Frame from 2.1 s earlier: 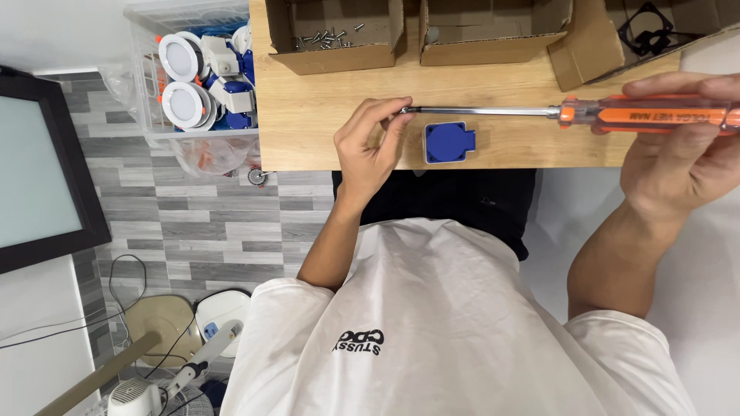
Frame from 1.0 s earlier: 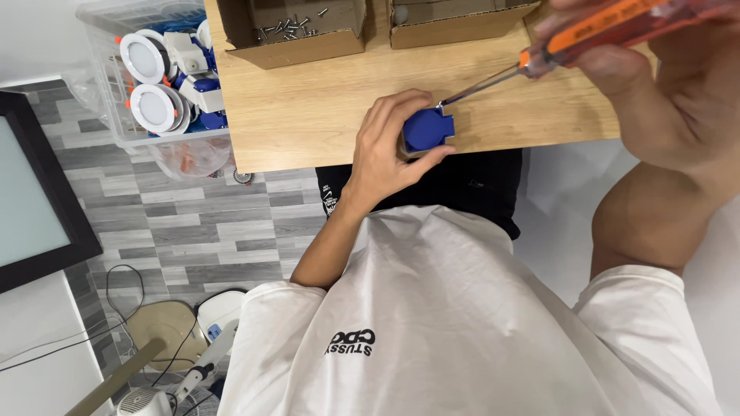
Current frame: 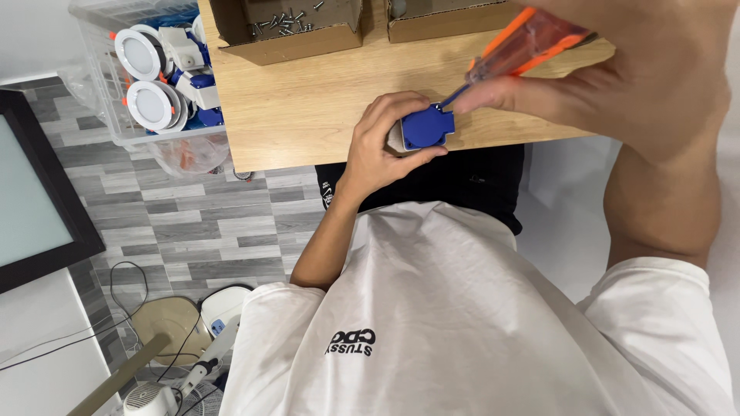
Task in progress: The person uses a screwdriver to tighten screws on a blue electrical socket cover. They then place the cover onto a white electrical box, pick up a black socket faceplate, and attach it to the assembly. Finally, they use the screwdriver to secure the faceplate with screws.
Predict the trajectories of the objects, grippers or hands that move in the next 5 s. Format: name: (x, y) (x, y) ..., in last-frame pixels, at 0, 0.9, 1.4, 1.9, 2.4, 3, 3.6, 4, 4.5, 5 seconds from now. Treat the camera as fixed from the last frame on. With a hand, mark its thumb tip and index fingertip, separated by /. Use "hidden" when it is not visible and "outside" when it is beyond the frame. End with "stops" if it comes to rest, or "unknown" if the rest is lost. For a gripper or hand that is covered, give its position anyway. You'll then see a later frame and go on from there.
orange-handled screwdriver: (479, 75) (476, 85) (469, 88) (469, 87) (467, 92) (468, 98) (469, 97) (465, 96) (471, 101) (466, 104)
right hand: (449, 107)/(496, 60) (498, 93)/(478, 24) (501, 89)/(445, 24) (469, 117)/(459, 16) (455, 132)/(474, 24) (459, 143)/(477, 38) (446, 131)/(480, 35) (472, 103)/(481, 30) (497, 111)/(482, 33) (439, 139)/(468, 49)

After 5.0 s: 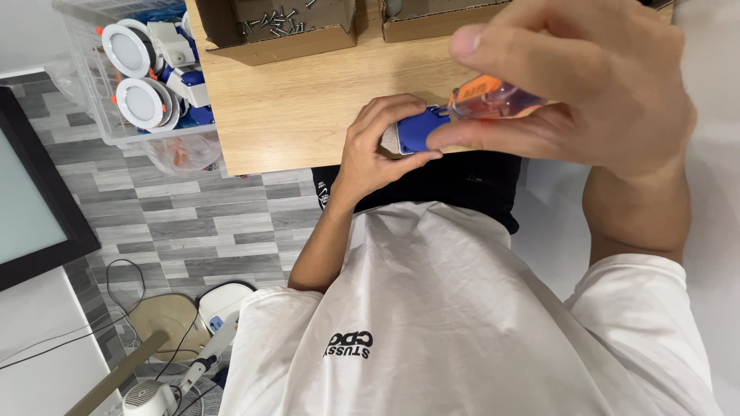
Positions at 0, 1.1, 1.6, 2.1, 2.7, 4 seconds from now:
orange-handled screwdriver: (461, 104) (458, 103) (461, 99) (474, 106) outside (338, 8)
right hand: (434, 139)/(463, 46) (469, 112)/(468, 60) (418, 95)/(482, 30) (459, 107)/(517, 56) outside (376, 5)/outside

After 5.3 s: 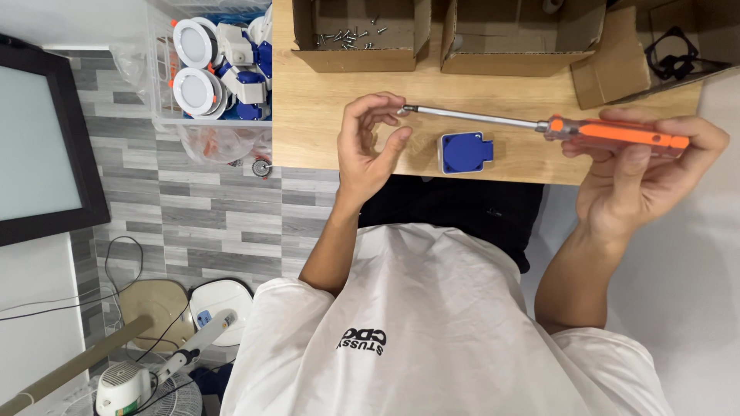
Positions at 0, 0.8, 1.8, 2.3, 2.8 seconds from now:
orange-handled screwdriver: (557, 127) (557, 149) (662, 170) (597, 146) (560, 147)
small silver screw: (404, 110) (420, 139) (481, 181) (489, 158) (490, 157)
left hand: (408, 130)/(386, 103) (417, 142)/(414, 138) (478, 188)/(461, 143) (484, 176)/(478, 136) (479, 171)/(480, 136)
right hand: (640, 143)/(664, 130) (637, 160)/(661, 144) outside (664, 137)/(658, 95) (603, 145)/(693, 73)

